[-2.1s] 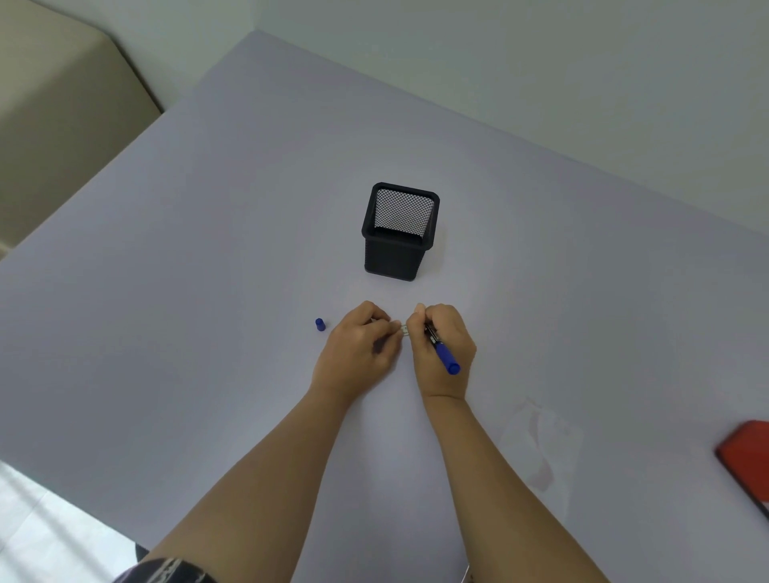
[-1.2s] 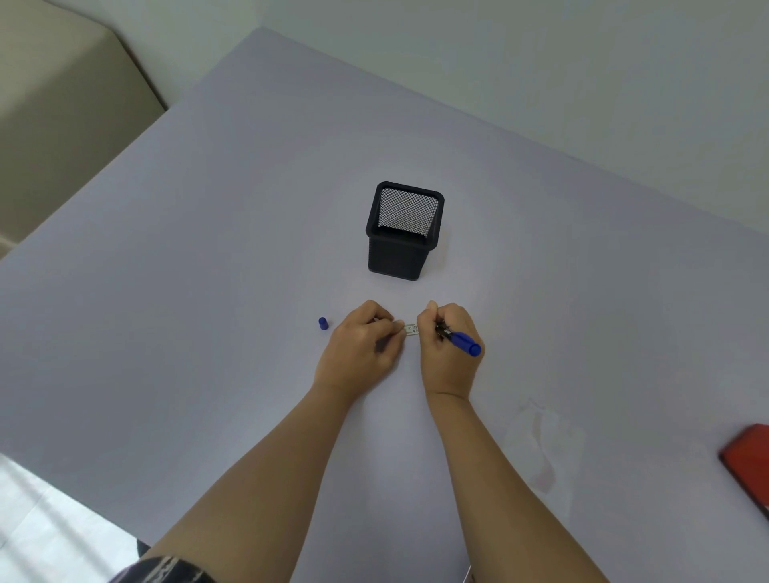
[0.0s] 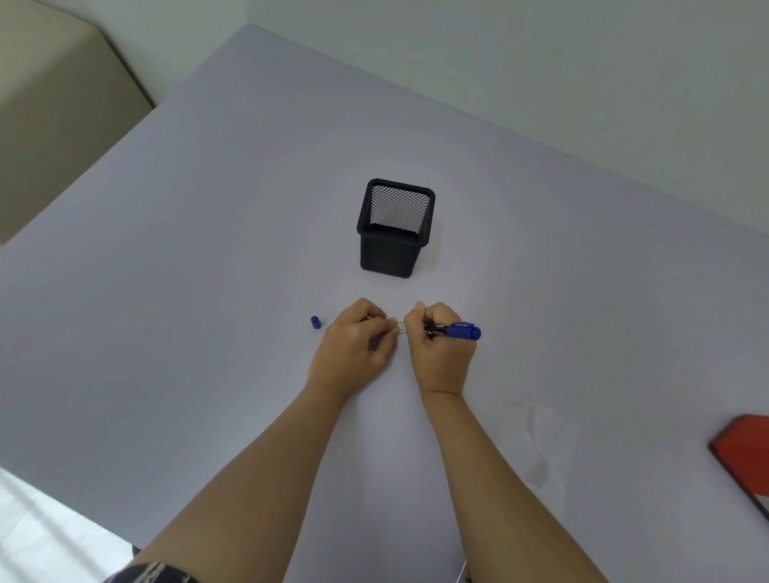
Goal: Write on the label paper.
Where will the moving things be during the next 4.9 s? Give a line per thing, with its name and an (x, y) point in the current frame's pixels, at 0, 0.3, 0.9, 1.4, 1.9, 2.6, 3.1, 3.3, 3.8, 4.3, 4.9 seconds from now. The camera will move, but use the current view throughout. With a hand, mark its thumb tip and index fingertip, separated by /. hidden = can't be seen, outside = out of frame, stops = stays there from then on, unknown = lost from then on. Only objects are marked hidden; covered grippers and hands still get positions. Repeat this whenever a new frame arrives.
blue marker pen: (445, 329) (444, 330) (444, 333) (446, 330) (465, 323) (539, 349) (563, 363) (571, 357) (587, 354) (577, 361) (465, 181)
small blue pen cap: (315, 322) (315, 322) (315, 322) (315, 322) (315, 322) (315, 322) (315, 322) (342, 329) (467, 362) (473, 380) (405, 205)
left hand: (392, 328)/(391, 328) (392, 329)/(391, 327) (394, 326)/(390, 332) (394, 326)/(391, 329) (392, 326)/(389, 326) (384, 326)/(385, 328) (317, 319)/(315, 291) (333, 321)/(343, 315) (443, 354)/(467, 349) (454, 347)/(474, 391) (348, 237)/(341, 178)
right hand: (421, 306)/(425, 333) (419, 306)/(421, 334) (413, 308)/(412, 333) (416, 305)/(415, 331) (432, 299)/(425, 325) (515, 311)/(490, 338) (531, 333)/(530, 360) (536, 324)/(542, 359) (543, 323)/(562, 363) (512, 333)/(535, 381) (502, 130)/(503, 149)

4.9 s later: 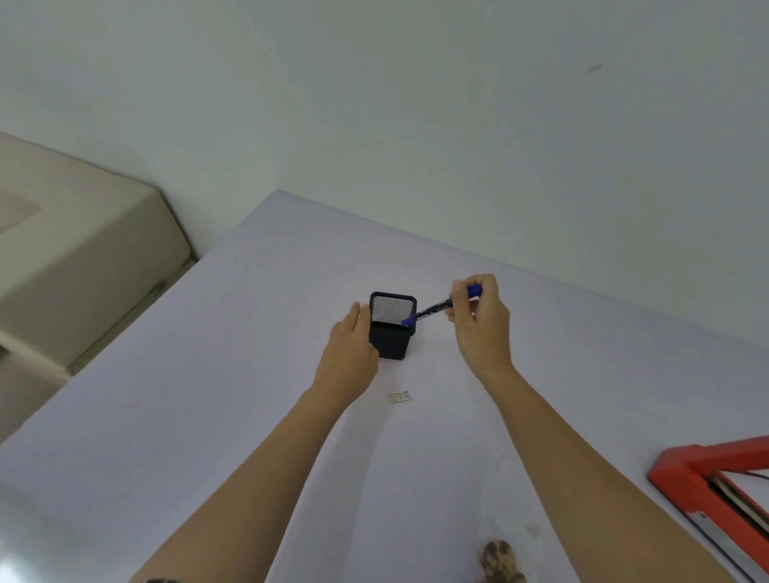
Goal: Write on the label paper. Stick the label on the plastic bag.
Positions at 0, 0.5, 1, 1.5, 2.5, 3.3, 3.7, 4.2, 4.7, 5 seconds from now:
blue marker pen: (442, 305) (401, 325) stops
small printed label: (400, 397) (400, 397) (400, 397) (400, 397) (409, 402) outside outside outside outside outside
left hand: (369, 341)/(363, 303) (371, 365)/(374, 319) (374, 413)/(386, 383) (393, 422)/(391, 391) (386, 412)/(385, 380) (619, 580)/(631, 529) outside/(650, 549) outside/(651, 560) (599, 566)/(614, 547) (596, 551)/(619, 553)
right hand: (459, 281)/(461, 289) (400, 311)/(405, 316) (448, 373)/(442, 360) (422, 421)/(423, 390) (413, 396)/(416, 399) outside/(656, 560) outside outside outside outside/(654, 577)

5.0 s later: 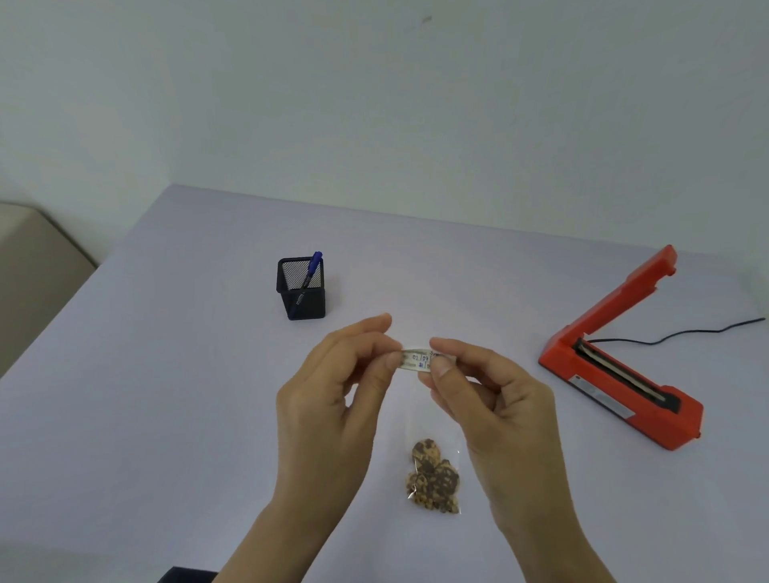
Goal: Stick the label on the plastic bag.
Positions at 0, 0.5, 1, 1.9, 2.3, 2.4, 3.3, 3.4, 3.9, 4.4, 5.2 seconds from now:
small printed label: (419, 359) (288, 348) (302, 366) (436, 396) stops
white label backing paper: hidden (345, 349) (316, 363) stops
left hand: (387, 353)/(402, 349) (263, 352)/(272, 350) (283, 371)/(290, 369) (422, 390)/(424, 392) (422, 389)/(423, 392) (422, 389)/(423, 392) (424, 397)/(422, 398) (424, 395)/(418, 394) (422, 409)/(420, 401) (420, 408)/(420, 405) (421, 396)/(420, 377)
right hand: (436, 369)/(425, 357) (348, 350)/(340, 343) (328, 355)/(334, 343) (451, 413)/(455, 392) (452, 412)/(447, 399) (452, 413)/(446, 401) (452, 415)/(448, 403) (451, 415)/(447, 402) (452, 413)/(444, 397) (452, 414)/(439, 394) (458, 405)/(459, 379)

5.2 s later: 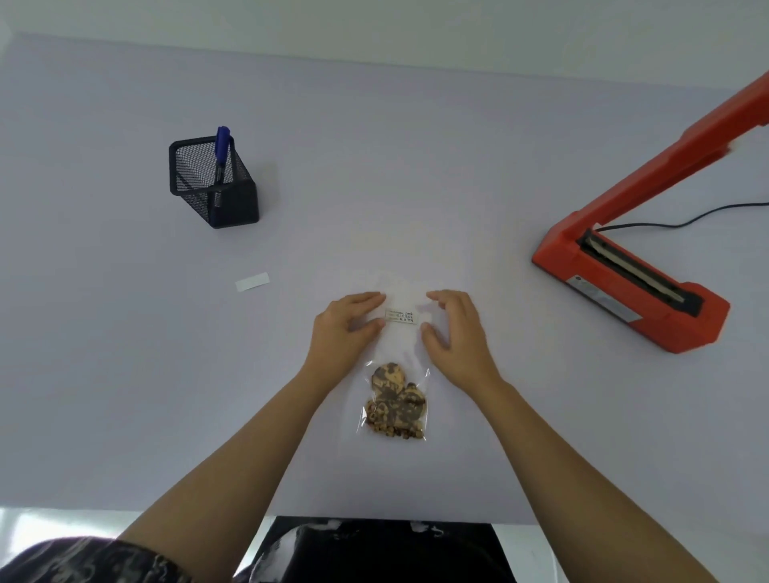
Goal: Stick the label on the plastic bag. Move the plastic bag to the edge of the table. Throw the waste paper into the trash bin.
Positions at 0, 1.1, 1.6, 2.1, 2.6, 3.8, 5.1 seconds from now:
blue marker pen: (220, 167) (220, 167) (220, 167) (220, 167) (267, 121) (334, 42) (334, 42)
small printed label: (401, 316) (398, 90) stops
white label backing paper: (252, 282) (252, 282) (252, 282) (252, 282) (252, 282) hidden (183, 396)
clear plastic bag of nuts: (398, 370) (395, 140) (393, 125) (391, 131) stops
black mesh pen holder: (214, 183) (214, 183) (214, 183) (214, 183) (265, 142) (328, 56) (328, 56)
left hand: (381, 318)/(381, 294) (378, 136)/(361, 127) (378, 116)/(367, 129) (299, 120)/(271, 80) (284, 133)/(229, 98) (279, 214)/(268, 188) (157, 405)/(168, 403)
right hand: (428, 324)/(429, 293) (398, 148)/(428, 117) (392, 126)/(421, 109) (354, 196)/(369, 175) (358, 217)/(369, 199) (349, 226)/(361, 203) (234, 406)/(256, 355)

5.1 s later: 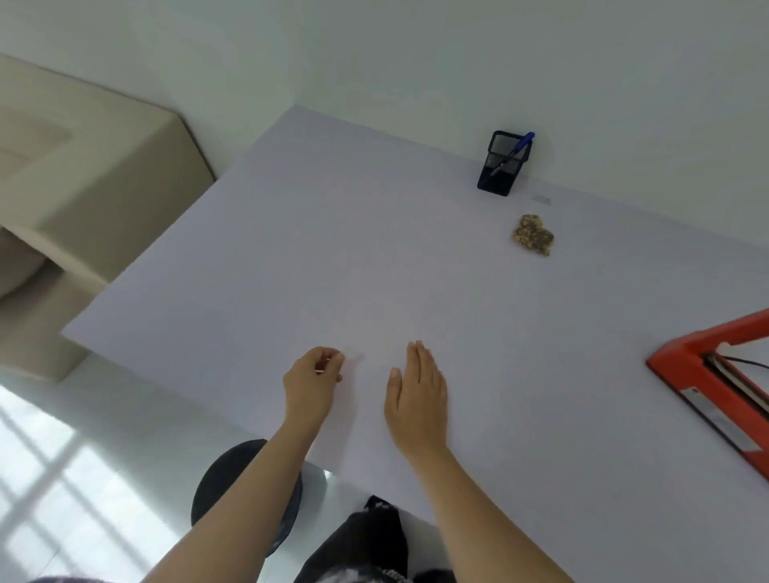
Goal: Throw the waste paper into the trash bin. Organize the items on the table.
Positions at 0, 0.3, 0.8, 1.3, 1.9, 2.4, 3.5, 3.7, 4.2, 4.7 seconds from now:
white label backing paper: (351, 358) (237, 472) (214, 540) (241, 507) hidden hidden hidden hidden hidden hidden
red heat sealer: (719, 387) (719, 387) (719, 387) (719, 387) (719, 387) (719, 387) (719, 387) (726, 393) (735, 339) (735, 259)
left hand: (332, 358)/(336, 360) (230, 481)/(237, 479) (207, 550)/(213, 546) (234, 514)/(239, 513) (228, 511)/(229, 510) (97, 532)/(112, 545) (720, 334)/(718, 309) (716, 338)/(733, 322) (743, 299)/(742, 291) (739, 219)/(736, 213)
right hand: (394, 377)/(406, 350) (302, 504)/(303, 476) (287, 529)/(296, 520) (291, 489)/(303, 481) (285, 489)/(302, 478) (176, 494)/(196, 487) outside outside outside outside

